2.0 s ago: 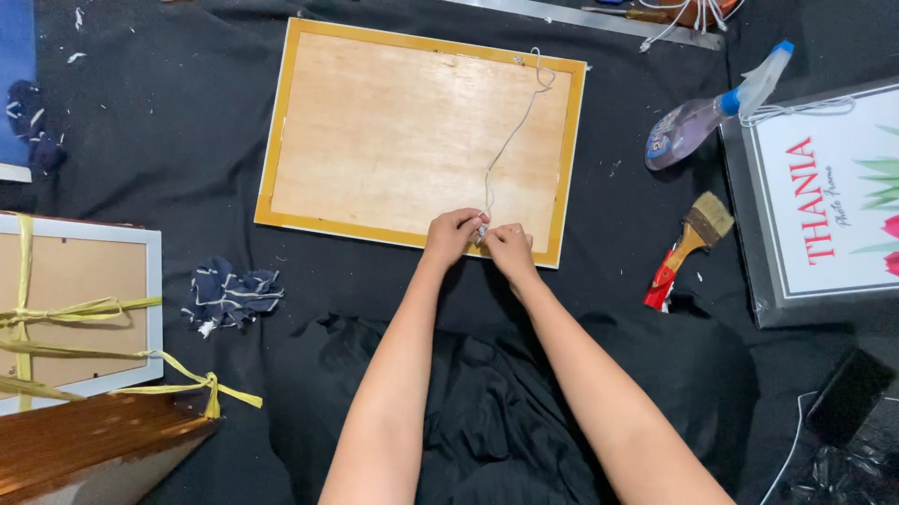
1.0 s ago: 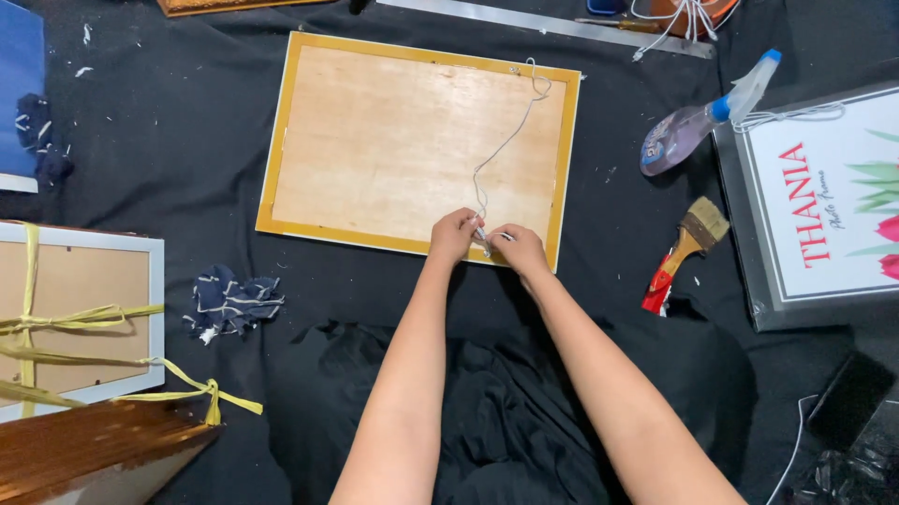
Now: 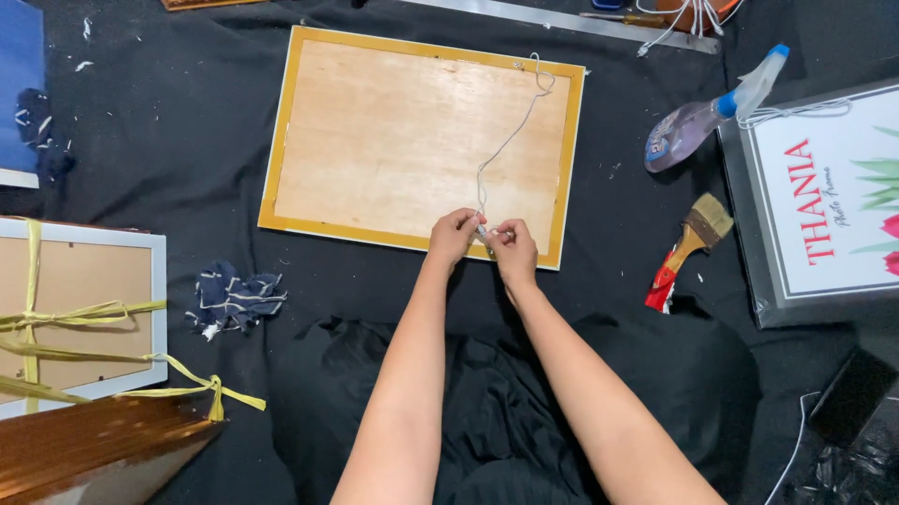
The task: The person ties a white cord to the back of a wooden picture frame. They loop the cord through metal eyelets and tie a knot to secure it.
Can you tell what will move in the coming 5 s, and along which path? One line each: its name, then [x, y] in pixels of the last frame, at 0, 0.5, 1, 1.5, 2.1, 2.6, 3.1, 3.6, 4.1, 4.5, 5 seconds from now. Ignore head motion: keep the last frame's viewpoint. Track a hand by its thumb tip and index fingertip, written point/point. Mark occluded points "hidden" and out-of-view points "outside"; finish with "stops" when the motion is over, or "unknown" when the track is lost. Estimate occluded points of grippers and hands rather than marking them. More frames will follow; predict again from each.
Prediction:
left hand: [478, 220]/[485, 218] [477, 217]/[484, 216] [480, 216]/[484, 214] [478, 214]/[484, 213] [483, 225]/[482, 220] [478, 228]/[478, 221] [485, 226]/[484, 218] [485, 241]/[483, 232] [487, 242]/[489, 233] [490, 242]/[486, 235] [491, 242]/[491, 242]
right hand: [488, 236]/[499, 233] [482, 235]/[478, 232] [475, 242]/[481, 240] [486, 234]/[485, 232] [492, 232]/[489, 230] [490, 235]/[491, 234] [486, 242]/[484, 237] [490, 238]/[489, 232] stops

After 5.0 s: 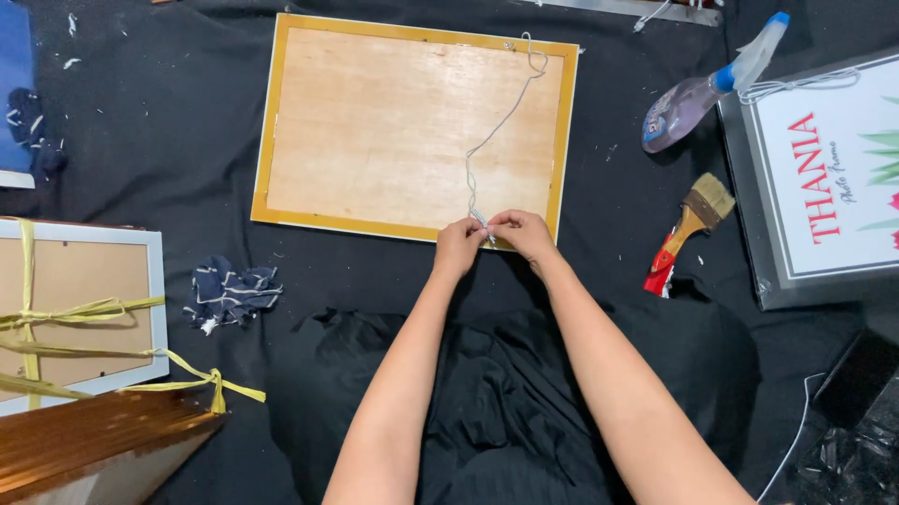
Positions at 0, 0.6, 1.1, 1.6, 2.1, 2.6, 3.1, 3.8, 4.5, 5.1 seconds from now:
left hand: [488, 232]/[487, 232] [487, 232]/[484, 232] [484, 233]/[484, 232] [483, 232]/[486, 230] [482, 231]/[479, 233] [483, 235]/[482, 234] [488, 237]/[480, 237] [484, 222]/[481, 225] [476, 225]/[473, 218] [468, 228]/[475, 205]

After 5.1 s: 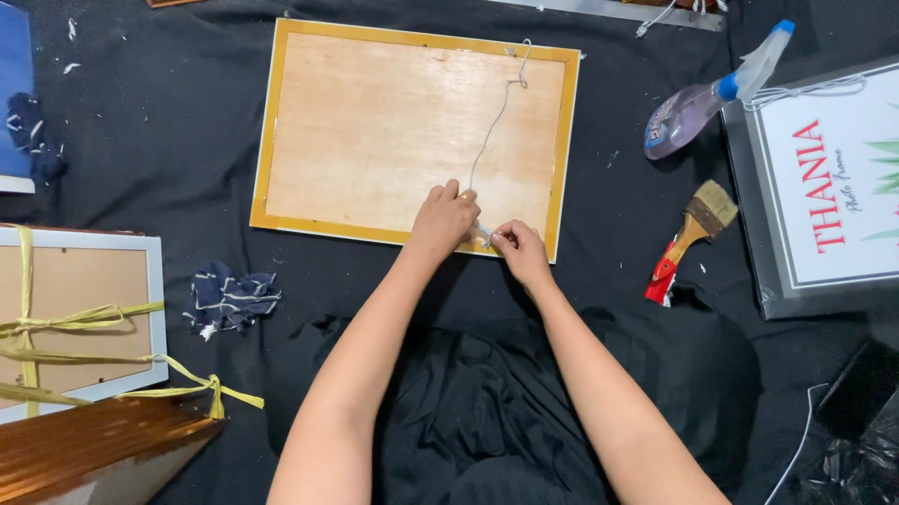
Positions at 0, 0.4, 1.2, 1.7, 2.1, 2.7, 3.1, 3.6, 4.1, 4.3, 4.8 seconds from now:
white cord: [482, 150] [481, 151] [475, 151] [466, 154] [463, 153] [448, 150] [444, 147] [447, 146] [448, 147] [451, 146] [483, 143]
left hand: [469, 234]/[475, 210] [471, 233]/[474, 224] [472, 236]/[474, 228] [469, 229]/[469, 227] [467, 224]/[474, 220] [485, 224]/[478, 224] [479, 217]/[482, 220] [480, 217]/[486, 218] [487, 242]/[487, 239] stops
right hand: [490, 236]/[492, 236] [490, 237]/[493, 236] [490, 238]/[492, 236] [489, 238]/[491, 237] [488, 242]/[492, 240] [488, 243]/[491, 239] [493, 250]/[492, 247] [493, 241]/[492, 240] [504, 216]/[495, 216] [501, 237]/[488, 221] [505, 240]/[505, 231]

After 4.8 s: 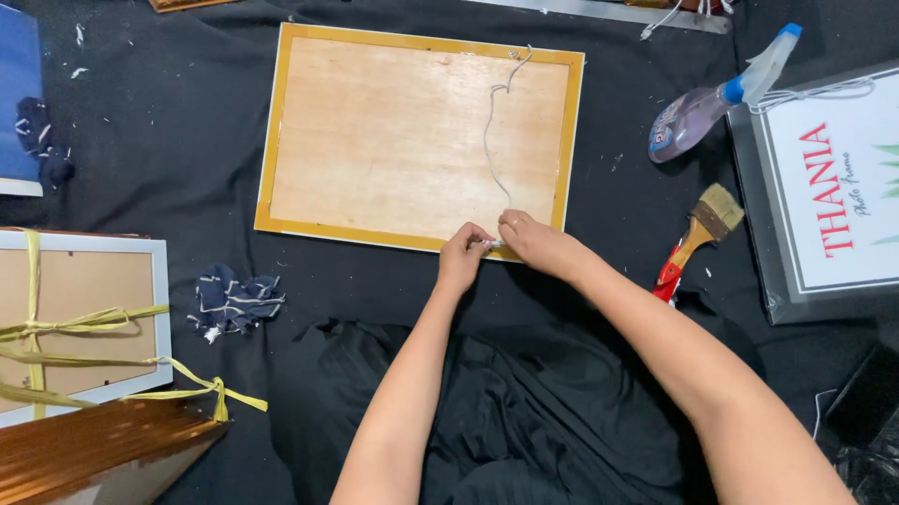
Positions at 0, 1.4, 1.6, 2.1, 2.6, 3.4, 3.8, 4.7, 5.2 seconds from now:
wooden picture frame with yellow border: [421, 142] [421, 142] [421, 142] [421, 142] [421, 142] [421, 142] [416, 148] [383, 203] [465, 202]
white cord: [486, 144] [532, 153] [526, 154] [512, 156] [513, 152] [518, 159] [497, 400] stops
left hand: [488, 244]/[489, 240] [490, 245]/[491, 241] [490, 245]/[492, 240] [495, 242]/[492, 225] [502, 225]/[503, 222] [502, 230]/[497, 226] [450, 263]/[424, 260] [384, 253]/[366, 251] [417, 236]/[407, 229]
right hand: [508, 242]/[508, 233] [519, 240]/[519, 235] [511, 240]/[515, 238] [513, 228]/[514, 226] [502, 211]/[502, 217] [508, 208]/[512, 206] [553, 217]/[570, 212] [586, 211]/[580, 225] [597, 184]/[602, 204]

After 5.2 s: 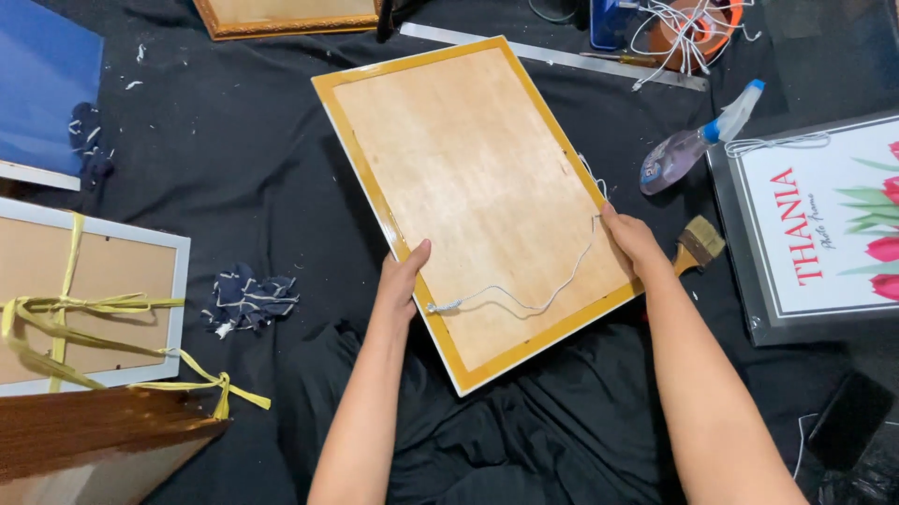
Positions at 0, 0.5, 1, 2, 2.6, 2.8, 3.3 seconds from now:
wooden picture frame with yellow border: [482, 205] [493, 152] [479, 145] [486, 118] stops
white cord: [553, 295] [553, 295] [517, 187] [526, 138] [503, 197] [515, 236] [533, 269]
left hand: [434, 236]/[423, 233] [410, 174]/[388, 174] [405, 193]/[375, 170] [467, 196]/[451, 180] [516, 212]/[519, 186] [528, 276]/[525, 248] [492, 270]/[484, 255]
right hand: [596, 204]/[599, 225] [572, 221]/[573, 237] [544, 242]/[549, 247] [582, 168]/[583, 170] [534, 214]/[535, 208] [520, 260]/[521, 244] [550, 254]/[541, 258]

